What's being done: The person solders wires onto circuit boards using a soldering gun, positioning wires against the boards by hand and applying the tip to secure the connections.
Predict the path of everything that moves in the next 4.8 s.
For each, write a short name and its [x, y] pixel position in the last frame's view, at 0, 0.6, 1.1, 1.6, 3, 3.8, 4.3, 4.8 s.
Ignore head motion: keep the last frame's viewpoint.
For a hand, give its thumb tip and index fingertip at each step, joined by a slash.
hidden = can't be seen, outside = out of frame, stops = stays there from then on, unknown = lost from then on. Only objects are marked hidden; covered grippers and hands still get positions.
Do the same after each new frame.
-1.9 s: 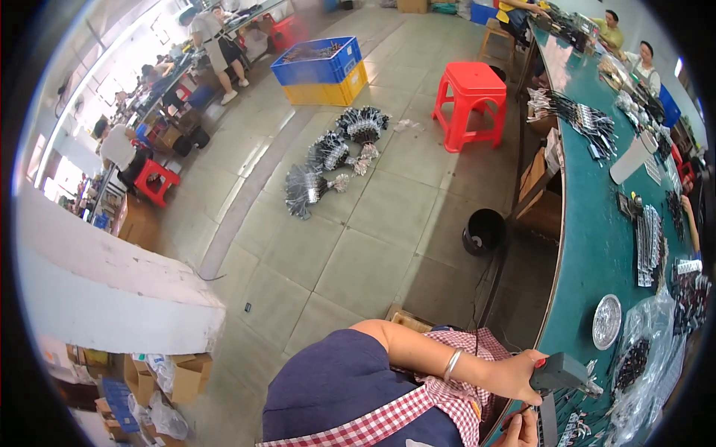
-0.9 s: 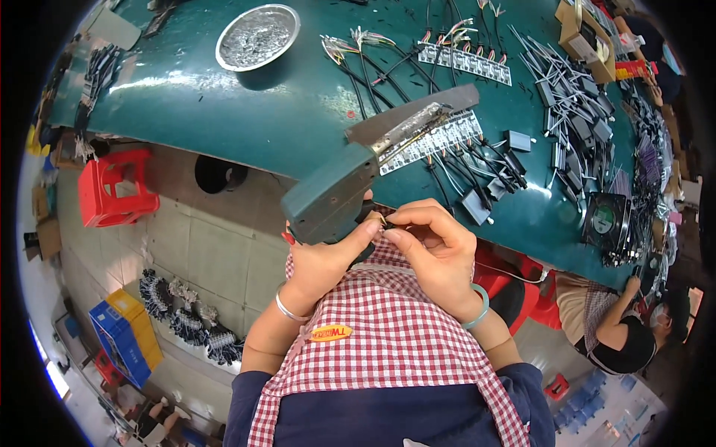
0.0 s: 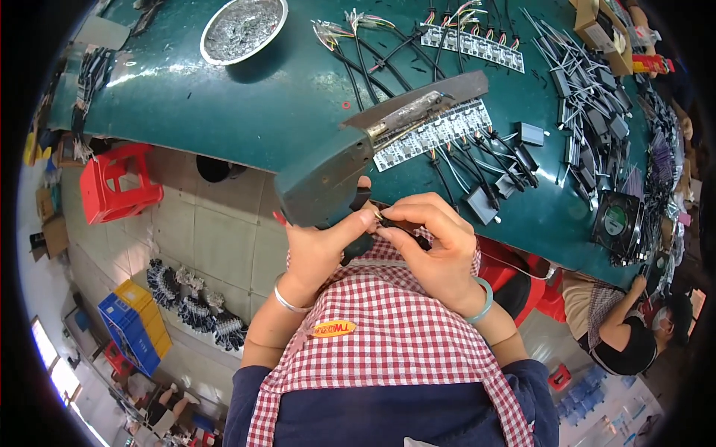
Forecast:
dark green soldering gun: [329, 178] [340, 171] [336, 172] [363, 218] [344, 181] [340, 188] [339, 182] [349, 197]
short black cable with colored leads: [398, 227] [392, 234] [392, 236] [395, 223] [401, 238] [400, 227] [388, 232] [395, 212]
left hand: [369, 211]/[358, 175] [362, 228]/[372, 193] [364, 233]/[366, 187] [365, 230]/[361, 201] [377, 231]/[379, 198] [378, 232]/[363, 188] [375, 227]/[365, 183] [382, 220]/[377, 184]
right hand: [386, 232]/[391, 213] [387, 243]/[386, 225] [387, 248]/[386, 228] [395, 234]/[396, 225] [397, 243]/[406, 247] [393, 235]/[404, 219] [392, 238]/[399, 225] [401, 221]/[406, 208]

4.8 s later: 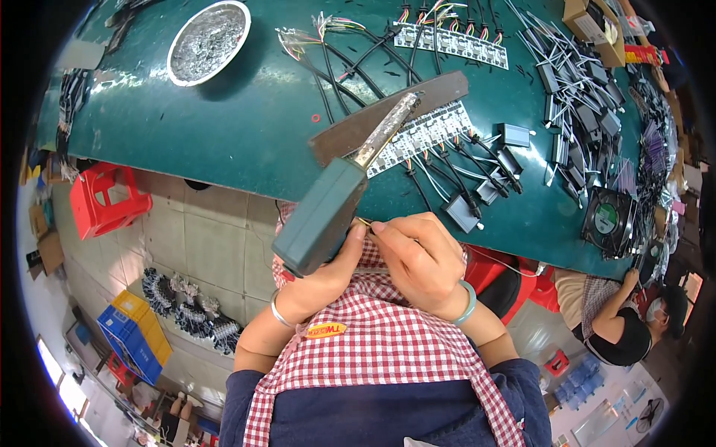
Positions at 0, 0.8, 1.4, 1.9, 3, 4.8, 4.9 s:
dark green soldering gun: [324, 212] [299, 275] [306, 274] [306, 275] [299, 280] [315, 281] [315, 281]
short black cable with colored leads: [371, 226] [394, 175] [393, 175] hidden [392, 177] hidden [389, 175]
left hand: [359, 233]/[352, 198] [316, 267]/[303, 252] [318, 269]/[306, 252] [316, 269]/[303, 257] [312, 270]/[299, 252] [318, 274]/[304, 268] [317, 276]/[304, 267]
right hand: [379, 233]/[381, 224] [399, 184]/[404, 177] [400, 185]/[404, 177] unknown

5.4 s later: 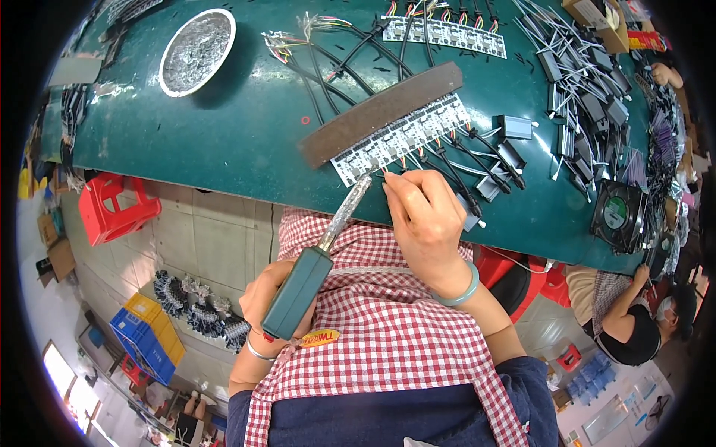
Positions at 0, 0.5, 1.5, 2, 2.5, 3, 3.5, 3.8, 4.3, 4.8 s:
dark green soldering gun: [299, 289] [298, 289] [305, 284] [305, 284] [300, 288] [305, 282] [304, 284] [306, 281] [131, 333] [151, 203]
left hand: [310, 280]/[296, 262] [310, 280]/[296, 261] [316, 278]/[301, 265] [314, 277]/[302, 267] [312, 278]/[296, 263] [315, 274]/[300, 264] [310, 276]/[298, 267] [311, 275]/[299, 266] [159, 268]/[148, 270] [196, 201]/[170, 178]

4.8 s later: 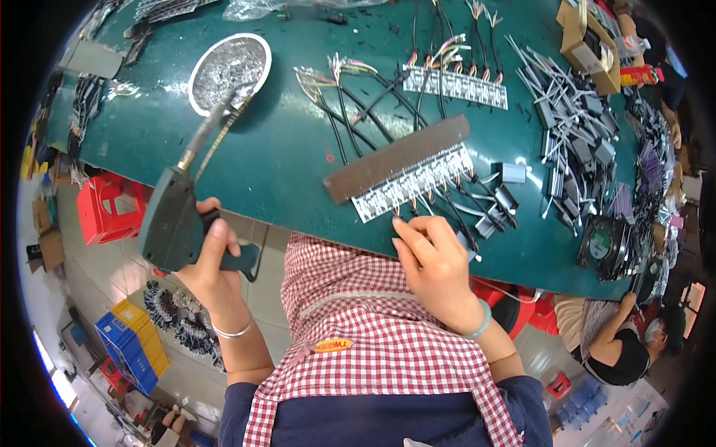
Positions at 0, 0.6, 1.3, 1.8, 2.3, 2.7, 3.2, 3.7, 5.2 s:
dark green soldering gun: [172, 218] [208, 235] [303, 215] [306, 223] [304, 219] [306, 222] [322, 239] [323, 237] [308, 306]
short black cable with colored leads: [380, 97] [360, 124] [377, 259] [387, 267] [365, 263] [364, 260] [360, 275] [368, 249] [382, 222]
left hand: [218, 221]/[193, 195] [256, 241]/[232, 212] [350, 249]/[331, 209] [354, 253]/[338, 217] [349, 254]/[334, 213] [348, 255]/[327, 215] [346, 265]/[342, 243] [349, 253]/[339, 221] [318, 303]/[307, 293]
right hand: [404, 237]/[403, 219] [372, 136]/[366, 120] [370, 260]/[372, 244] [371, 263]/[380, 253] [369, 269]/[374, 252] [369, 262]/[371, 251] [367, 281]/[361, 265] [380, 253]/[382, 248] [391, 232]/[391, 221]

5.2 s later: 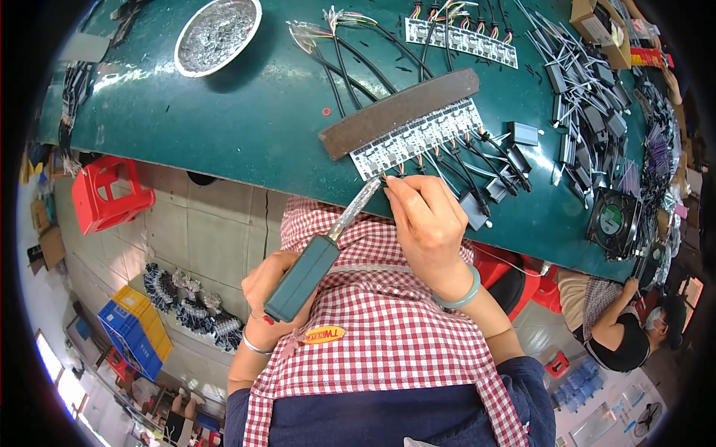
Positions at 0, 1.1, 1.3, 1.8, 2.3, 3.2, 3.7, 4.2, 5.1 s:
dark green soldering gun: [304, 276] [304, 281] [309, 284] [292, 298] [294, 294] [304, 285] [303, 285] [294, 291] [304, 285]
short black cable with colored leads: [385, 181] hidden hidden [385, 179] [398, 205] [382, 180] stops

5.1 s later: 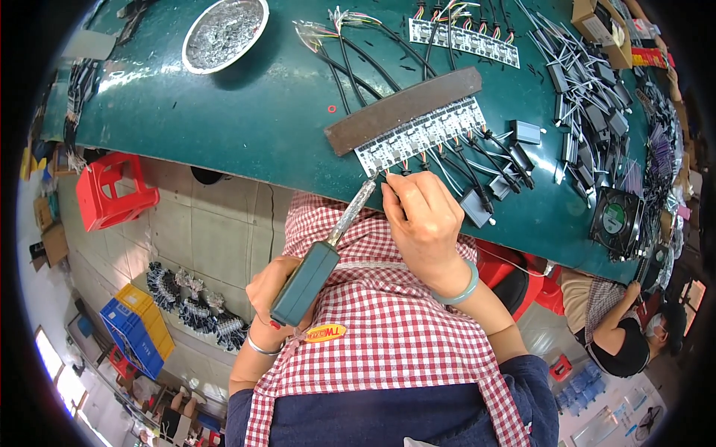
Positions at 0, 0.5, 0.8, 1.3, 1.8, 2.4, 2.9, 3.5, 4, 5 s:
dark green soldering gun: [307, 282] [268, 286] [146, 300] [188, 167] [230, 148] [274, 136] [377, 129] [346, 164] [289, 240] [303, 258]
short black cable with colored leads: [386, 173] [388, 172] [388, 174] [405, 204] stops
gray metal housing with white wires: [560, 108] [560, 108] [560, 108] [560, 108] [559, 113] [576, 184] [452, 252] [464, 204] [486, 218] [490, 211]
left hand: [315, 271]/[302, 264] [291, 277]/[281, 264] [188, 225]/[162, 215] [232, 197]/[217, 155] [288, 183]/[256, 124] [334, 179]/[302, 118] [422, 177]/[406, 132] [383, 199]/[371, 162] [326, 251]/[317, 231] [320, 259]/[316, 243]
right hand: [391, 189]/[393, 180] [391, 186]/[395, 180] [391, 188]/[395, 180] [401, 218]/[400, 201] [566, 123]/[570, 124] [581, 171]/[582, 160] [449, 223]/[443, 205] [439, 183]/[446, 177] [422, 181]/[425, 171] [425, 190]/[422, 173]

